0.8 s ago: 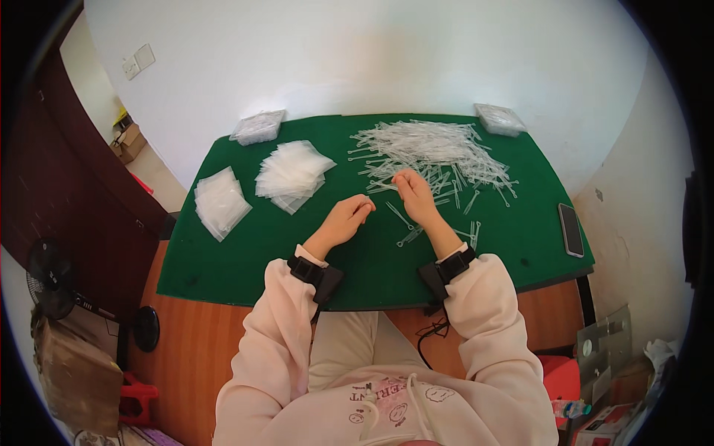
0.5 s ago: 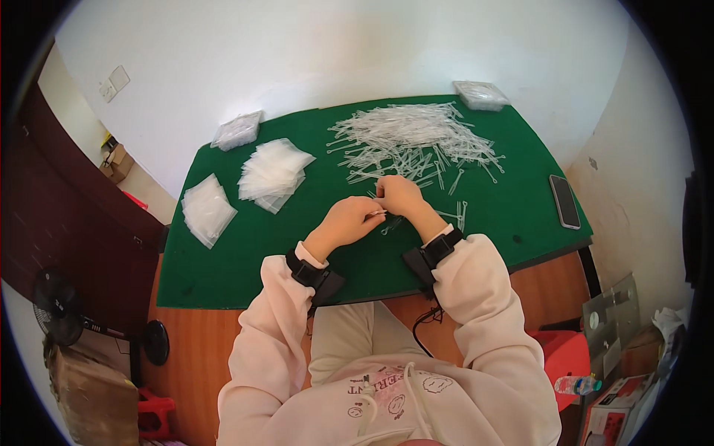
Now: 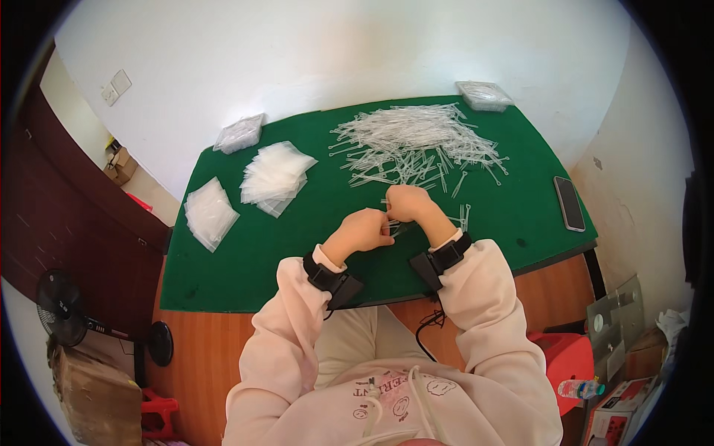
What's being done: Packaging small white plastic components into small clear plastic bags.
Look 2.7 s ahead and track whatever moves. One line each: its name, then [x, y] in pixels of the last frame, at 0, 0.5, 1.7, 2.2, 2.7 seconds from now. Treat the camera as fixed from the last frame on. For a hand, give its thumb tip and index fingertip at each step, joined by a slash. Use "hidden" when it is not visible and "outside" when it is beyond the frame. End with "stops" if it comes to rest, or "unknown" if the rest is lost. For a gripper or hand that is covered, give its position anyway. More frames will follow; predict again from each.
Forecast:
bunch of small white plastic sticks: [393, 226] [355, 199] [341, 188] [341, 190] [338, 195]
left hand: [389, 243]/[379, 236] [344, 204]/[351, 198] [342, 192]/[345, 188] [344, 194]/[347, 186] [336, 190]/[343, 185]
right hand: [393, 215]/[395, 208] [383, 180]/[376, 179] [340, 192]/[342, 191] [342, 192]/[341, 187] [346, 186]/[339, 183]

